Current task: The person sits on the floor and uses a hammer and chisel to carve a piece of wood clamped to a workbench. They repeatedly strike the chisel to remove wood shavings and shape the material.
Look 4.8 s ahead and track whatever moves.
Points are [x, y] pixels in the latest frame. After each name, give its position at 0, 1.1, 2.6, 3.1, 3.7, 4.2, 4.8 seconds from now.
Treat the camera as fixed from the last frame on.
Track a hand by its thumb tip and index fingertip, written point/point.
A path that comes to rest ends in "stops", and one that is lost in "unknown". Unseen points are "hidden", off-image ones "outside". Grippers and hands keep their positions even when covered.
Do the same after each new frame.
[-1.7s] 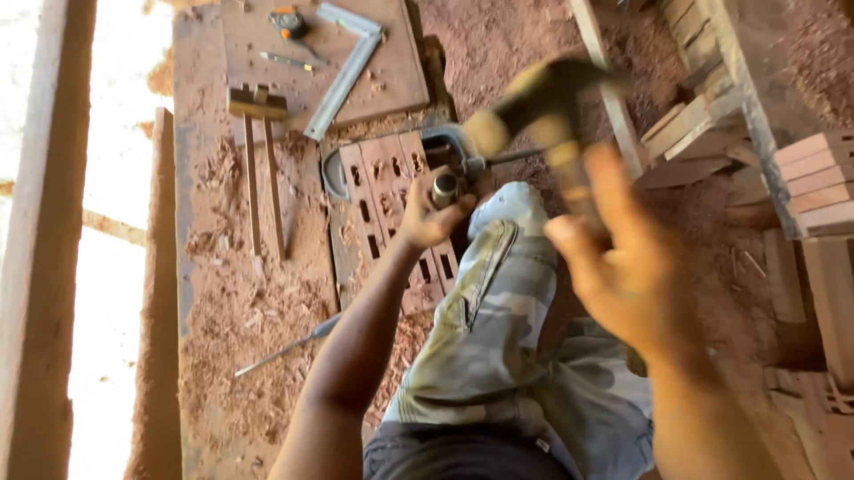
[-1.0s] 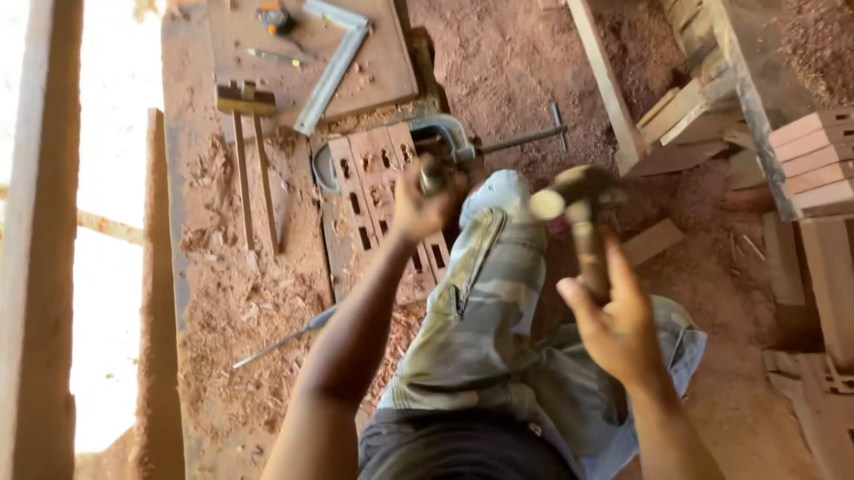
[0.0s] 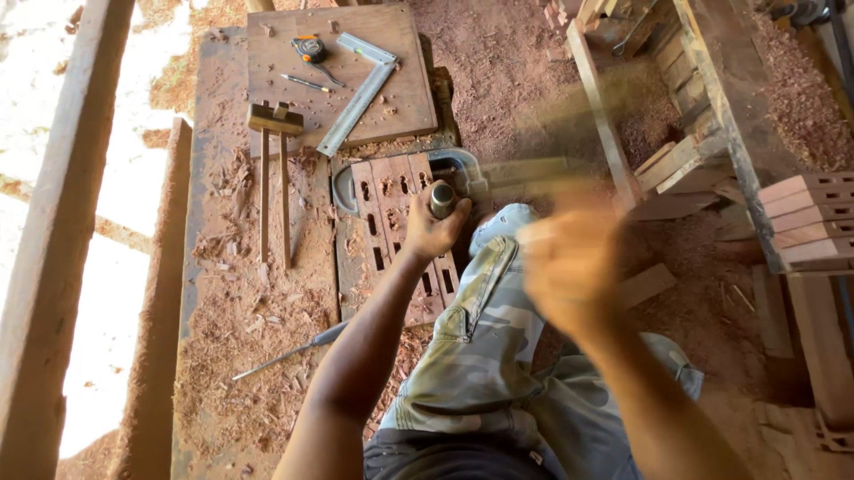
claw hammer with wooden handle: [567, 173] [640, 309] [671, 344] [674, 351] stops
wide chisel with metal-capped black handle: [442, 200] [439, 201] [402, 180] [432, 166] [342, 161] [413, 218] [402, 209]
left hand: [466, 200]/[461, 203] [465, 198]/[453, 202] [438, 179]/[418, 174] [469, 166]/[452, 167] [391, 157]/[377, 139] [442, 211]/[436, 212] [435, 202]/[429, 202]
right hand: [574, 243]/[589, 239] [621, 342]/[645, 305] [655, 377]/[667, 357] unknown

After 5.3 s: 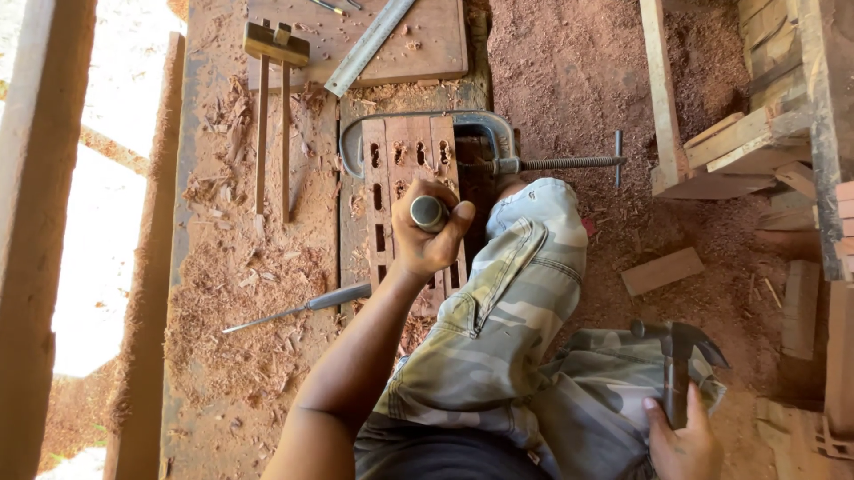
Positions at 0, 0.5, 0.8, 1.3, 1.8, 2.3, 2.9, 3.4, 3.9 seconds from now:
claw hammer with wooden handle: [677, 377] [680, 377] [679, 368] [648, 201] [492, 222] [672, 399] [655, 386] [668, 361] [485, 219]
wide chisel with metal-capped black handle: [428, 213] [431, 223] [428, 206] [447, 190] [434, 186] [417, 181] [438, 168] [440, 178] hidden
left hand: [466, 208]/[455, 206] [467, 216]/[453, 213] [464, 203]/[451, 202] [479, 189]/[460, 197] [477, 187]/[473, 170] [470, 183]/[445, 179] [476, 174]/[467, 166] [476, 181]/[455, 188] [475, 195]/[461, 188]
right hand: [650, 406]/[681, 382] [650, 405]/[684, 383] [651, 396]/[688, 370] [611, 258]/[643, 249] [519, 260]/[511, 203] [647, 431]/[685, 397] [633, 417]/[672, 387] [639, 389]/[673, 344] [512, 270]/[499, 206]

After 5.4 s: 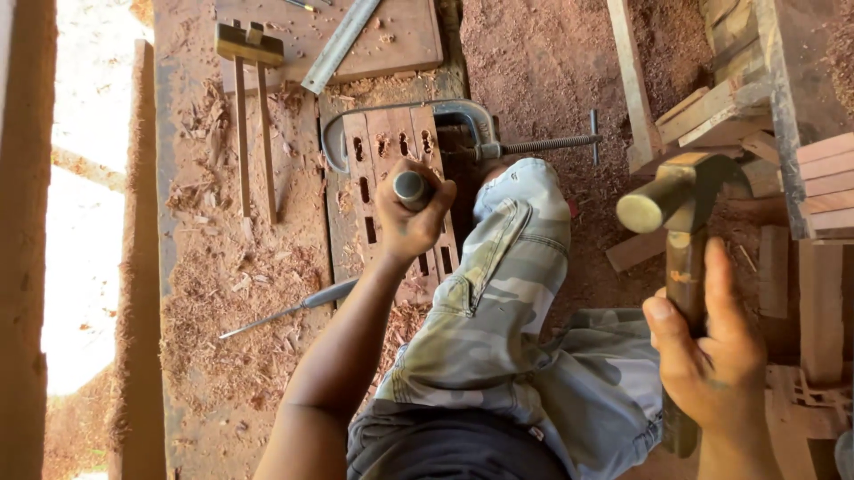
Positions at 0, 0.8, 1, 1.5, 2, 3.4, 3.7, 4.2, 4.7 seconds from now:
claw hammer with wooden handle: [685, 260] [480, 224] [647, 160] [617, 289] [681, 359] [673, 336] [667, 335] stops
wide chisel with metal-capped black handle: [411, 189] [439, 180] [446, 178] [425, 251] [316, 158] [288, 278] stops
long narrow chisel with gray handle: [299, 305] [299, 305] [299, 305] [299, 305] [299, 305] [217, 251] [333, 175] [393, 153] [390, 175]
left hand: [449, 189]/[435, 188] [466, 192]/[456, 188] [466, 186]/[460, 178] [455, 249]/[446, 234] [355, 155]/[322, 156] [248, 242]/[214, 225] [352, 147]/[316, 123] [409, 144]/[394, 111] [418, 162]/[411, 165]
right hand: [654, 310]/[709, 238] [505, 273]/[491, 216] [613, 227]/[699, 143] [604, 320]/[624, 276] [664, 384]/[664, 380] [656, 359]/[658, 352] [651, 361]/[654, 347] [645, 358]/[649, 345] [646, 355]/[651, 341]

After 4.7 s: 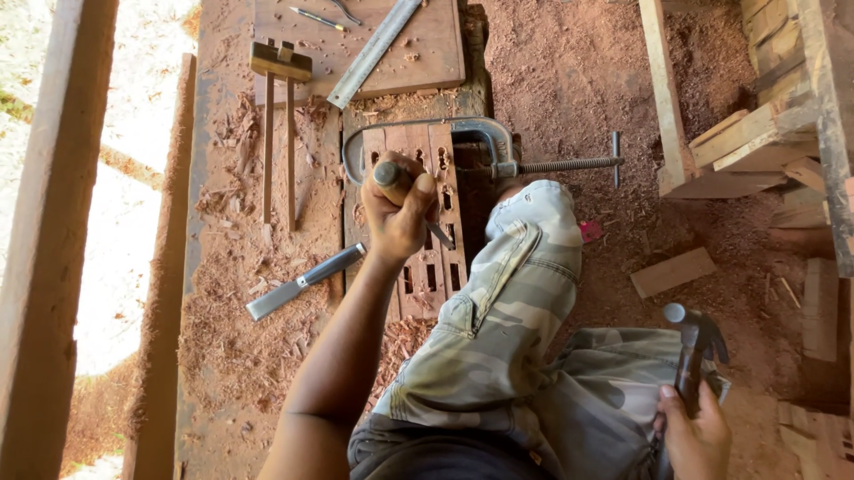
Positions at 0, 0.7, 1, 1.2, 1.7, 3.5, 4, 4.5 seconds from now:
claw hammer with wooden handle: [689, 369] [770, 401] [684, 154] [560, 186] [530, 236] hidden hidden [638, 398]
long narrow chisel with gray handle: [403, 191] [456, 190] [463, 188] [455, 212] hidden [437, 186] [440, 267] [442, 331]
left hand: [430, 180]/[425, 183] [495, 199]/[472, 203] [502, 197]/[477, 204] [485, 215]/[479, 208] [479, 217]/[484, 196] [433, 61]/[442, 78] unknown
right hand: [667, 392]/[673, 377] [826, 327]/[781, 351] [642, 251]/[679, 233] [583, 255]/[587, 173] [544, 292]/[546, 216] unknown

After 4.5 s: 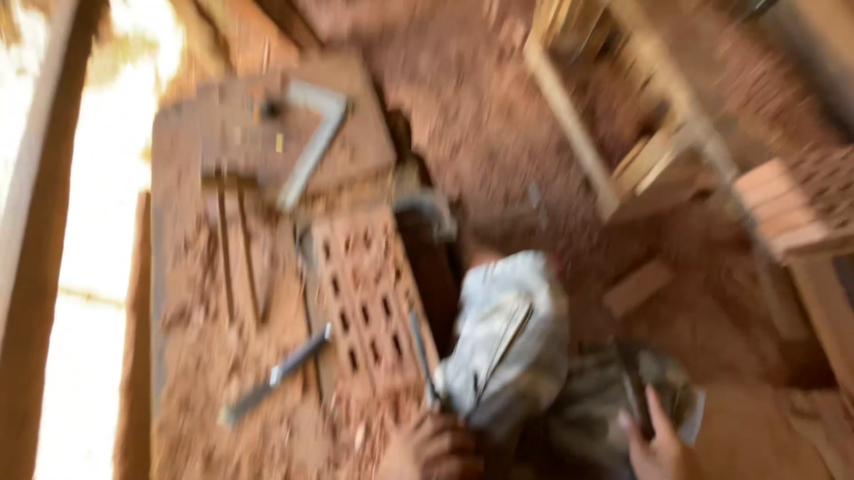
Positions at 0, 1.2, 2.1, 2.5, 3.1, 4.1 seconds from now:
claw hammer with wooden handle: [636, 397] [645, 380] [745, 363] [491, 270] [563, 311] [652, 379]
long narrow chisel with gray handle: [426, 373] [356, 258] [431, 239] [415, 251] [409, 323] [397, 221]
left hand: [461, 465]/[477, 450] [388, 240]/[368, 240] [443, 227]/[429, 220] [433, 252]/[419, 237] [429, 313]/[417, 302] [376, 138]/[384, 151]
right hand: [632, 419]/[658, 391] [634, 411]/[662, 384] [779, 317]/[751, 327] [506, 319]/[516, 256] [568, 352]/[578, 307] [641, 409]/[659, 379]

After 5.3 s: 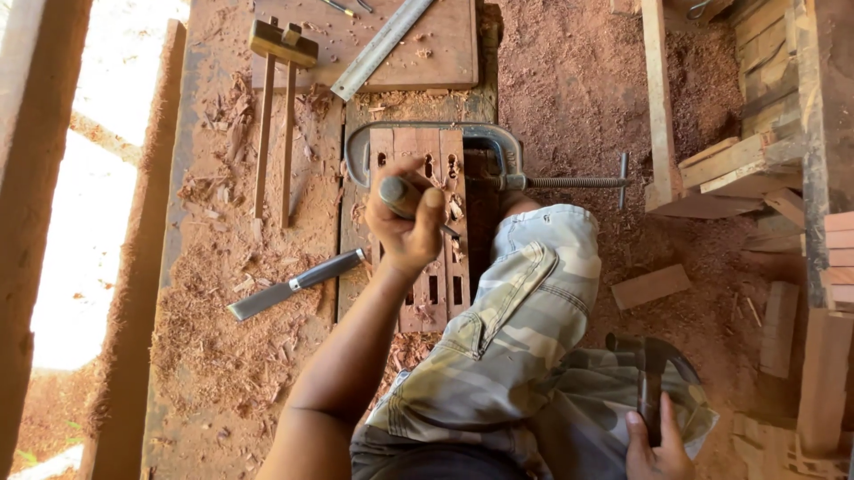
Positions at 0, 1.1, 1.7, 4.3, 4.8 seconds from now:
claw hammer with wooden handle: [650, 391] [607, 256] [511, 229] hidden hidden
long narrow chisel with gray handle: [407, 203] [465, 224] [462, 226] [423, 105] [440, 75]
left hand: [436, 187]/[431, 173] [490, 221]/[484, 223] [485, 214]/[483, 207] [452, 93]/[435, 89] [446, 49]/[432, 63]
right hand: [632, 421]/[662, 400] [583, 308]/[607, 269] [546, 291]/[560, 238] unknown

